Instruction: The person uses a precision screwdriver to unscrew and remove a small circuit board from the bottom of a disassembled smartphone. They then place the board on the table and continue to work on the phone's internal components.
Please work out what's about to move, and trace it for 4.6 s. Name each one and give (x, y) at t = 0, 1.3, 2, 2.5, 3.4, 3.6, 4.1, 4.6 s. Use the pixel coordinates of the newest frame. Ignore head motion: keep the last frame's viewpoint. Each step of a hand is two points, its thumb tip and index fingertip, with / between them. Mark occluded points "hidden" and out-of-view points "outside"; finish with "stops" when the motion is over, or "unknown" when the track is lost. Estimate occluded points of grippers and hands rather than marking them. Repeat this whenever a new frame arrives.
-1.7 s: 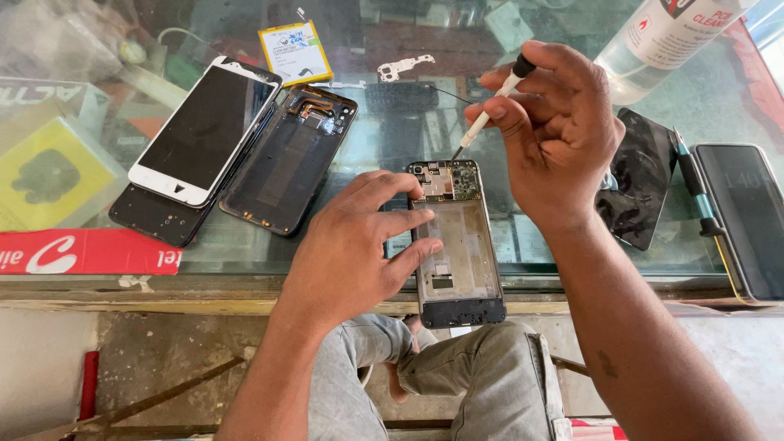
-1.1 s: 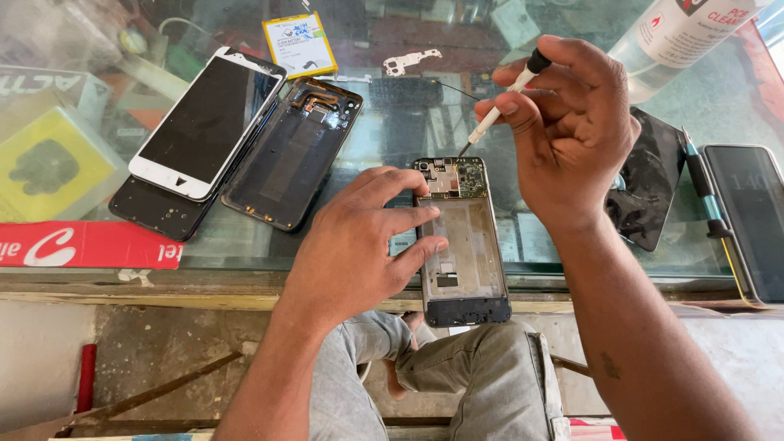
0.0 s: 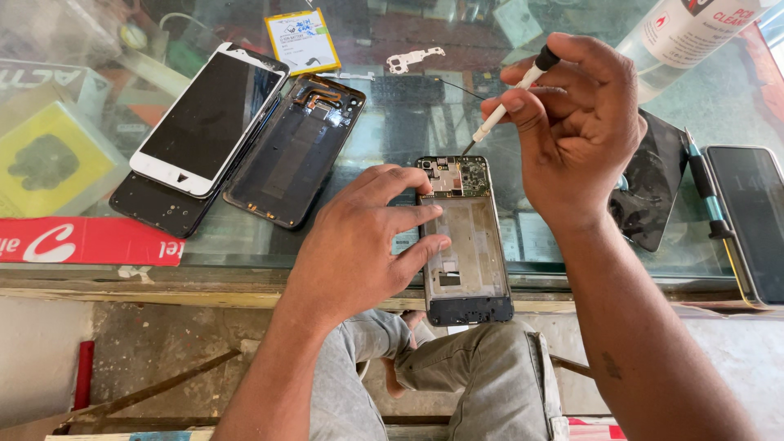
right hand: (511, 86)/(559, 54) (477, 109)/(542, 44) (487, 114)/(552, 54) (480, 111)/(546, 53) (493, 118)/(548, 52) (475, 120)/(554, 50) (491, 123)/(544, 66) (475, 119)/(549, 43)

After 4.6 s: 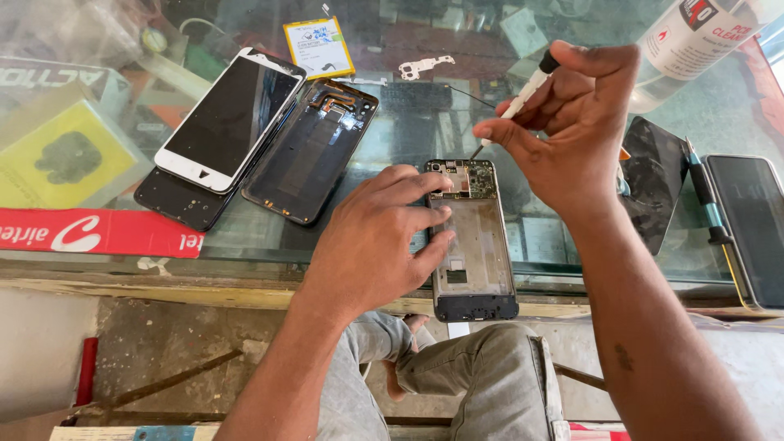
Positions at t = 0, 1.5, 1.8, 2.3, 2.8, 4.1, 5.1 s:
white precision screwdriver with black cap: (514, 107) (511, 100) (514, 102) (517, 104) (550, 101) (580, 134) (557, 117)
right hand: (484, 122)/(557, 51) (486, 120)/(559, 44) (490, 118)/(564, 44) (499, 123)/(576, 52) (535, 119)/(620, 76) (573, 128)/(645, 122) (537, 120)/(609, 71)

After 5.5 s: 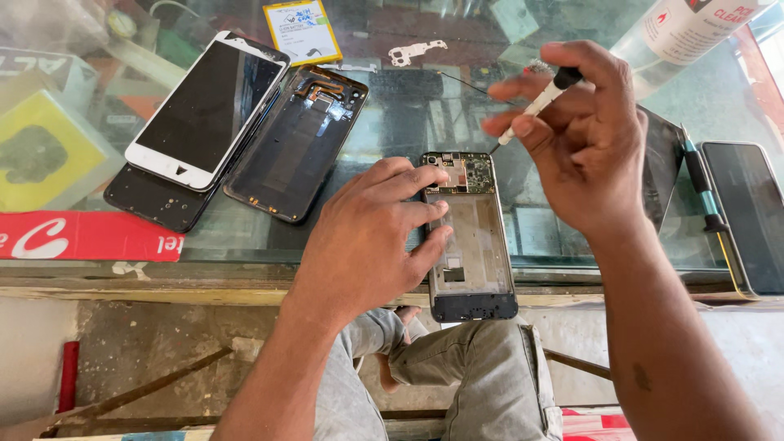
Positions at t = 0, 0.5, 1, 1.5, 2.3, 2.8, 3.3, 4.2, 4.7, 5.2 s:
white precision screwdriver with black cap: (534, 109) (536, 108) (531, 102) (526, 103) (518, 96) (517, 99) (528, 104) (521, 94) stops
right hand: (509, 114)/(562, 51) (510, 108)/(547, 41) (506, 107)/(552, 39) (519, 117)/(548, 47) (497, 103)/(527, 41) (507, 119)/(531, 33) (506, 111)/(551, 48) (517, 90)/(530, 34) (522, 81)/(543, 34) (512, 97)/(544, 41)

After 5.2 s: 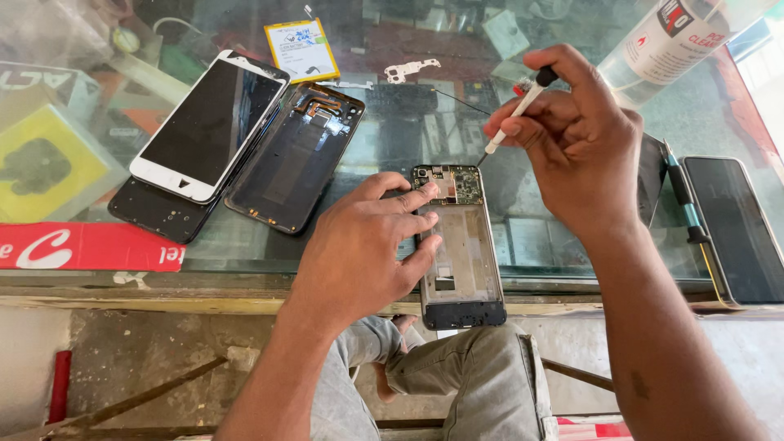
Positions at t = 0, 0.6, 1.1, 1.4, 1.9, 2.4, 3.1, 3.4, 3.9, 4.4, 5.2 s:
white precision screwdriver with black cap: (516, 115) (523, 122) (523, 128) (531, 128) (528, 130) (524, 128) (635, 187) (604, 193) (564, 199) (569, 200) (571, 208)
left hand: (433, 239)/(431, 221) (432, 238)/(430, 220) (434, 241)/(431, 220) (435, 241)/(433, 222) (436, 242)/(431, 221) (433, 238)/(431, 219) (436, 240)/(434, 221) (438, 241)/(432, 220) (442, 244)/(433, 206) (441, 244)/(431, 215) (428, 214)/(418, 196)
right hand: (504, 114)/(532, 63) (521, 128)/(554, 60) (511, 133)/(544, 77) (511, 136)/(563, 77) (506, 137)/(554, 84) (499, 144)/(548, 71) (621, 177)/(697, 173) (603, 176)/(662, 174) (561, 191)/(607, 191) (574, 184)/(619, 188) (584, 212)/(592, 213)

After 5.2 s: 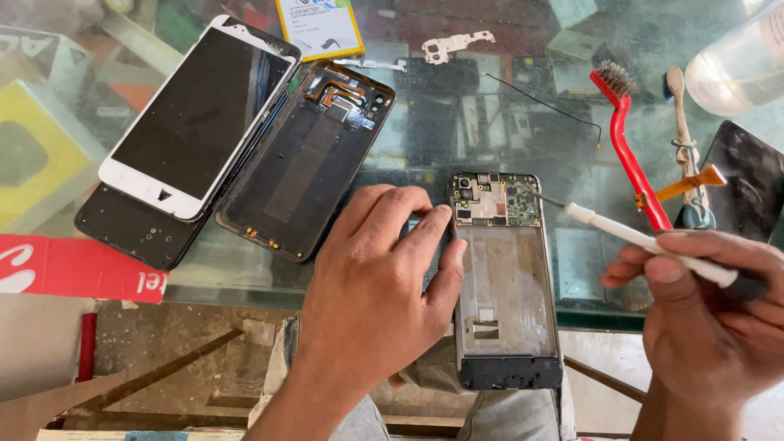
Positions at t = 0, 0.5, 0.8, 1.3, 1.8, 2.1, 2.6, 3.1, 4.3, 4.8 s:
white precision screwdriver with black cap: (647, 243) (556, 263) (549, 269) (555, 266) (655, 219) (667, 216) (666, 218) (664, 217) (672, 218) (637, 201)
left hand: (455, 244)/(444, 218) (458, 248)/(443, 225) (459, 246)/(444, 223) (459, 245)/(446, 222) (426, 239)/(425, 217) (289, 168)/(288, 149) (254, 162)/(252, 153) (421, 208)/(422, 208) (481, 171)/(492, 173) (476, 262)/(467, 220)
right hand: (668, 254)/(677, 253) (571, 278)/(586, 250) (562, 283)/(574, 256) (579, 284)/(585, 258) (700, 248)/(696, 242) (702, 232)/(692, 227) (700, 230)/(692, 224) (698, 230)/(690, 224) (708, 234)/(701, 217) (683, 206)/(670, 200)

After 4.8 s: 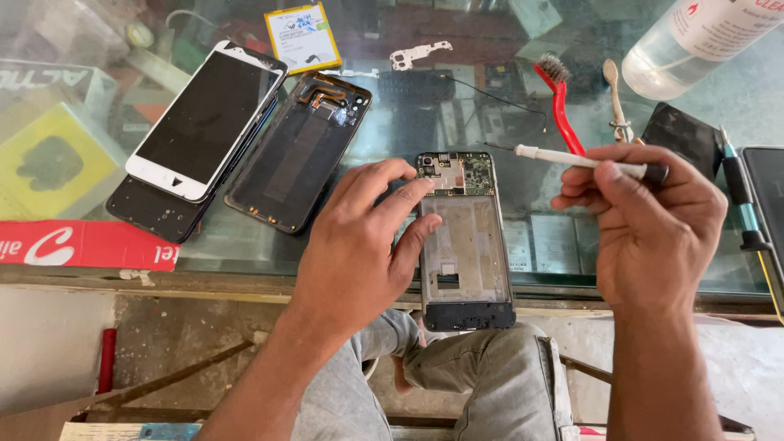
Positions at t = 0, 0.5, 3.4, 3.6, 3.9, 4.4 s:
left hand: (440, 217)/(430, 181) (437, 224)/(429, 202) stops
right hand: (612, 161)/(601, 157) (601, 165)/(585, 171) (591, 166)/(578, 171) stops

